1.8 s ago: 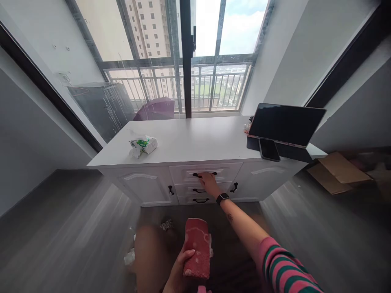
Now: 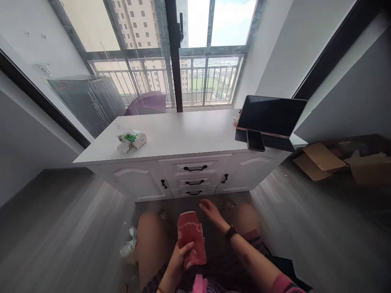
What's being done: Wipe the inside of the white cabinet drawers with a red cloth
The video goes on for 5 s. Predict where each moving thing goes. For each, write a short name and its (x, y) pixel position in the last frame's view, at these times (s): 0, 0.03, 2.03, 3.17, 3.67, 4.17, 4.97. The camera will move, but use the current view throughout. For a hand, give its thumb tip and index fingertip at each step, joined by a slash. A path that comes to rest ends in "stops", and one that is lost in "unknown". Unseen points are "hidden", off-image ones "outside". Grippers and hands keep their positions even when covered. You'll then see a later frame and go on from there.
red cloth: (191, 238) (191, 237) (201, 253) (200, 260) (198, 230) (197, 203) (216, 204)
white drawer with black handle: (195, 181) (195, 181) hidden hidden (198, 201) (202, 198) (197, 199)
left hand: (194, 242)/(192, 230) (194, 242)/(191, 229) (201, 251)/(200, 245) (199, 262)/(201, 259) unknown

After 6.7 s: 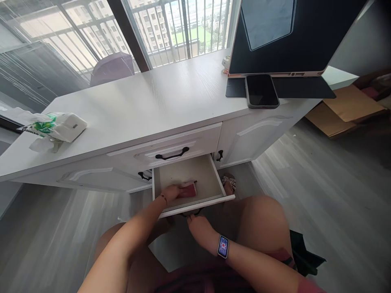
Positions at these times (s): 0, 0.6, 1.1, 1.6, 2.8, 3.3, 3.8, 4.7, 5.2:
red cloth: hidden hidden (175, 171) hidden (151, 288) (160, 269) (160, 235) (219, 205) (206, 207)
white drawer with black handle: (185, 187) (186, 186) (185, 188) (186, 190) (182, 202) (182, 199) (182, 196) stops
right hand: (194, 224)/(190, 221) (194, 218)/(189, 216) (191, 217)/(186, 214) (190, 221)/(187, 218) (217, 204)/(216, 197) (218, 200)/(219, 190) (218, 198)/(220, 187) (226, 185)/(224, 192) (226, 185)/(223, 191)

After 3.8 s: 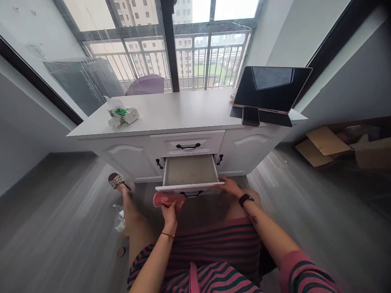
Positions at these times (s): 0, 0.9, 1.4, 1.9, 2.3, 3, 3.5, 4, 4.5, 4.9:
red cloth: (169, 200) (215, 191) (204, 194) (168, 196) (186, 187) (217, 195) (172, 219) (188, 217) (181, 212) (188, 210)
white drawer with black handle: (190, 176) (192, 174) (191, 174) (191, 175) (191, 174) (190, 175) (191, 171) (190, 164) stops
left hand: (176, 199)/(170, 200) (221, 189)/(217, 189) (211, 194)/(206, 193) (174, 195)/(171, 195) (193, 195)/(192, 190) (216, 203)/(216, 192) (169, 223)/(166, 217) (182, 219)/(183, 209) (174, 215)/(177, 207) (185, 212)/(182, 205)
right hand: (216, 183)/(218, 178) (223, 175)/(221, 181) (223, 175)/(220, 180) (222, 175)/(220, 181) (222, 175)/(220, 181) (220, 181)/(218, 181) (216, 174)/(223, 171) (208, 162)/(210, 162) (204, 161)/(205, 157) (201, 202)/(195, 196)

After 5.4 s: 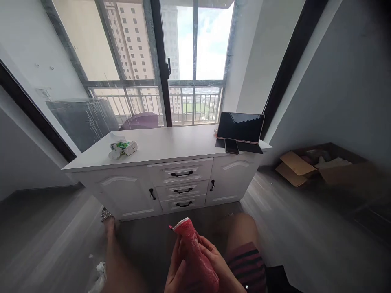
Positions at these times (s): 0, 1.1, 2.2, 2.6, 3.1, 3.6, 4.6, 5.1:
red cloth: (195, 256) (192, 262) (185, 250) (185, 255) (189, 266) (202, 262) (194, 232) (183, 180)
left hand: (182, 258)/(180, 237) (184, 257)/(179, 242) (187, 248)/(176, 235) (185, 250)/(180, 243) (187, 257)/(182, 243) (207, 282)/(198, 253) (197, 245)/(195, 228) (185, 186)/(185, 177)
right hand: (198, 246)/(192, 238) (205, 245)/(200, 242) (194, 241)/(194, 233) (193, 243)/(189, 243) (190, 257)/(186, 246) (206, 255)/(199, 245) (195, 231)/(193, 225) (186, 177)/(184, 177)

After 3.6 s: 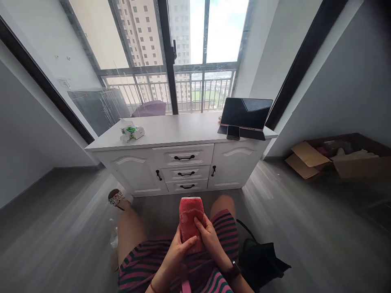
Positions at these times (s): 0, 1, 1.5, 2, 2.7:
red cloth: (192, 223) (189, 203) (182, 161) (207, 194) (211, 205)
left hand: (194, 235)/(190, 217) (190, 212)/(191, 201) (182, 165)/(184, 158) (182, 185)/(184, 181) unknown
right hand: (195, 217)/(191, 212) (190, 203)/(190, 199) (185, 158)/(183, 159) (208, 198)/(206, 195) (212, 201)/(209, 205)

